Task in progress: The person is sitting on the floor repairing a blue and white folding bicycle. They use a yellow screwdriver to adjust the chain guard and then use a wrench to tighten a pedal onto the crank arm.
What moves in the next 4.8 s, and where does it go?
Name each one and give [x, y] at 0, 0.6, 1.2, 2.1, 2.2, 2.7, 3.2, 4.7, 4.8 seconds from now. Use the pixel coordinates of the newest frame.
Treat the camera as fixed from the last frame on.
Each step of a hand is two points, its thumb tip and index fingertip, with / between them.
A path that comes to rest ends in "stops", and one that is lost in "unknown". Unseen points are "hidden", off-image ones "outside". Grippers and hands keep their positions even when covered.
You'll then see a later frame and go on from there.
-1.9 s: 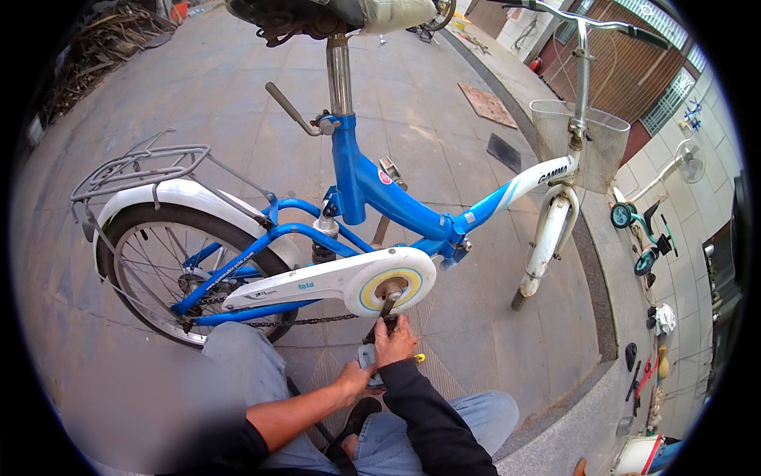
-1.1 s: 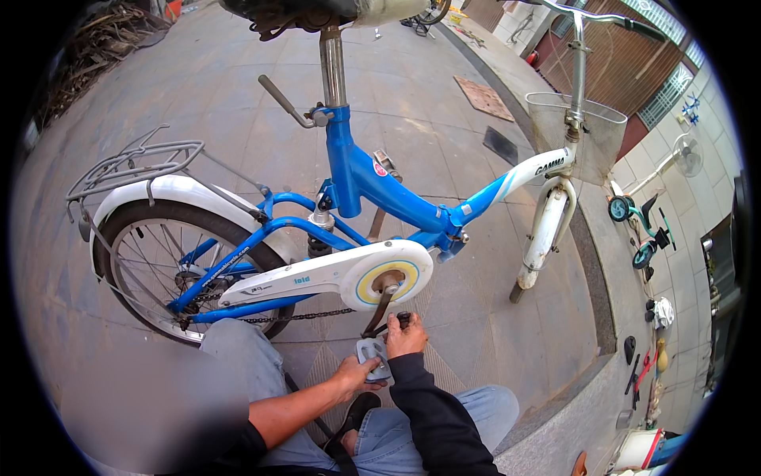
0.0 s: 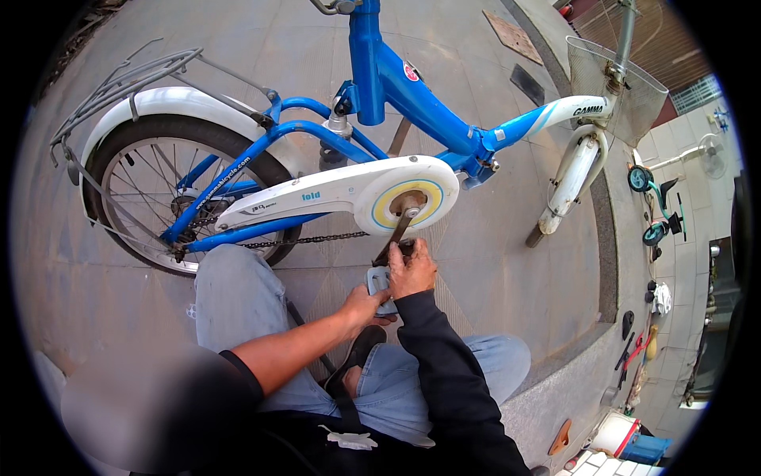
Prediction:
dark open-end wrench: [402, 250] [408, 253] [409, 252] [410, 251] [410, 250] [409, 249] [409, 251] [409, 264] [407, 264]
right hand: [396, 246]/[408, 248] [404, 246]/[413, 250] [406, 245]/[416, 248] [407, 245]/[416, 249] [406, 244]/[414, 248] [406, 244]/[415, 248] [409, 243]/[417, 248] [418, 257]/[413, 259] [415, 259]/[407, 262]

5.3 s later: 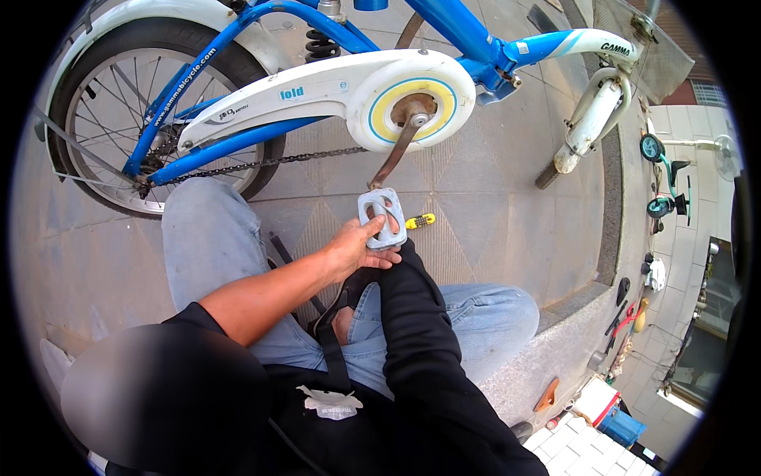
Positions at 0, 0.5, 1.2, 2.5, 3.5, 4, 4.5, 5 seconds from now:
dark open-end wrench: hidden hidden [417, 169] [408, 162] [440, 174] [404, 207] [415, 202] [402, 203]
left hand: [383, 214]/[392, 230] [385, 215]/[389, 232] [387, 216]/[387, 233] [320, 22]/[308, 3] [312, 18]/[306, 4] [324, 13]/[321, 9] [293, 26]/[287, 5] [326, 15]/[325, 6]
right hand: [384, 201]/[371, 202] [396, 188]/[383, 190] [431, 157]/[429, 162] [401, 158]/[414, 163] [462, 172]/[457, 166] [431, 210]/[427, 202] [439, 213]/[437, 206] [427, 212]/[423, 204]

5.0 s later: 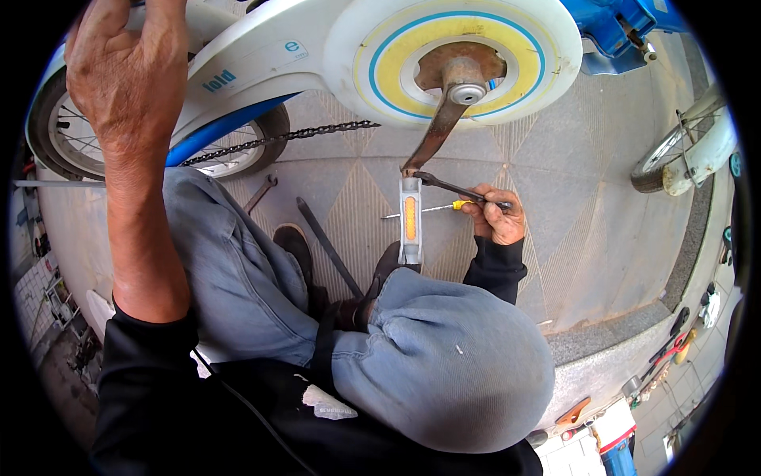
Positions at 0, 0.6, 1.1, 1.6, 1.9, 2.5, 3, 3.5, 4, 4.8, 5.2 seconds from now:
dark open-end wrench: [460, 192] [453, 188] [466, 185] [464, 178] [479, 178] [480, 167] [482, 158] [470, 154] [452, 174] [462, 173] [446, 186]
right hand: [490, 209]/[488, 197] [462, 200]/[458, 187] [484, 202]/[484, 188] [484, 190]/[487, 179] [498, 190]/[503, 184] [487, 168]/[495, 169] [494, 156]/[502, 151] [484, 150]/[488, 152] [482, 177]/[487, 167] [484, 186]/[475, 177] [454, 189]/[441, 180]

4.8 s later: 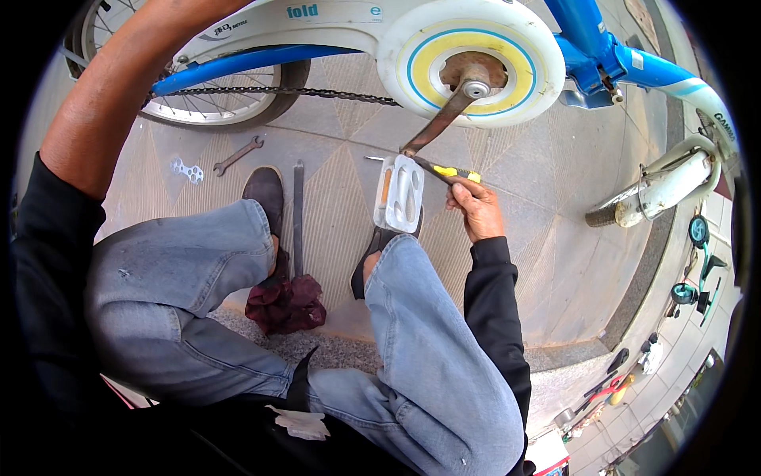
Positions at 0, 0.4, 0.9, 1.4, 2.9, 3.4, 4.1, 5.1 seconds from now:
dark open-end wrench: [438, 174] [419, 184] [429, 175] [442, 175] [464, 181] [445, 182] [421, 184] [418, 177]
left hand: outside outside outside outside outside outside outside [435, 199]/[380, 180]
right hand: [455, 188]/[448, 180] [426, 187]/[415, 179] [442, 183]/[433, 177] [457, 184]/[454, 183] [478, 194]/[476, 184] [419, 193]/[410, 182] [425, 189]/[418, 180] [431, 195]/[426, 186]

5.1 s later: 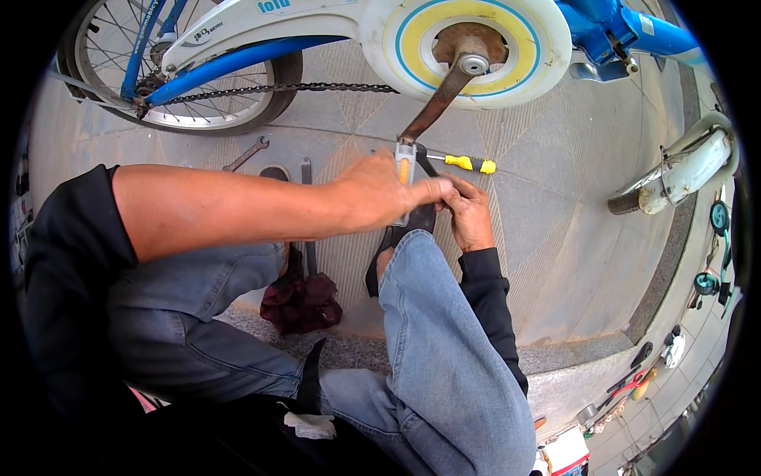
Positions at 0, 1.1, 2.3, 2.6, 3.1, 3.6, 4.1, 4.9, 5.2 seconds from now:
dark open-end wrench: [428, 168] hidden hidden hidden hidden hidden [561, 161] [564, 168] [565, 171]
grey bicycle pedal: [404, 176] [404, 187] [410, 188] [414, 189] [500, 194] [557, 193] [551, 187] [563, 188] [553, 188]
rusty crank arm: [435, 105] [435, 105] [435, 105] [445, 107] [482, 115] [519, 104] [533, 106] stops
left hand: [443, 190]/[385, 173] [405, 195]/[400, 204] [403, 204]/[390, 216] [403, 204]/[381, 205] [437, 60]/[469, 17] [583, 188]/[532, 188] [577, 191]/[550, 191] [598, 192]/[579, 196] [555, 200]/[531, 156]
right hand: [442, 186]/[437, 176] [426, 181]/[416, 170] [403, 160]/[385, 156] [405, 170]/[390, 160] [493, 183]/[492, 169] [546, 180]/[547, 169] [563, 181]/[561, 182] [555, 176]/[550, 171] [543, 175]/[539, 180]

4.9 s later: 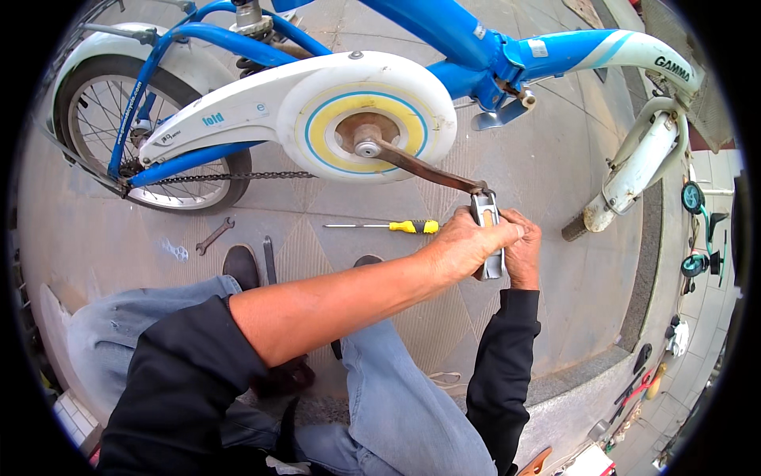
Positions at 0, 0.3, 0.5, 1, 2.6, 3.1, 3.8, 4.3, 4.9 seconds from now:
dark open-end wrench: [499, 214] [502, 216] [503, 218] [507, 221] [602, 216] [535, 257] [438, 231] [613, 224] [595, 150]
grey bicycle pedal: [487, 234] [476, 237] [479, 238] [484, 238] [551, 192] [555, 198] [555, 198] [555, 198] [549, 201]
rusty crank arm: [426, 169] [426, 169] [426, 169] [426, 169] [436, 144] [449, 145] stops
left hand: [519, 230]/[507, 238] [473, 249]/[450, 213] [391, 142]/[408, 79] [364, 109]/[367, 61] [361, 100]/[383, 47] [368, 109]/[387, 45] [372, 136]/[385, 46] [357, 126]/[388, 49] [353, 123]/[384, 45]
right hand: [490, 224]/[486, 220] [481, 225]/[478, 230] [476, 239]/[475, 245] [504, 239]/[498, 246] [585, 227]/[577, 228] [530, 249]/[519, 250] [429, 244]/[424, 256] [620, 222]/[597, 219] [569, 170]/[597, 170]

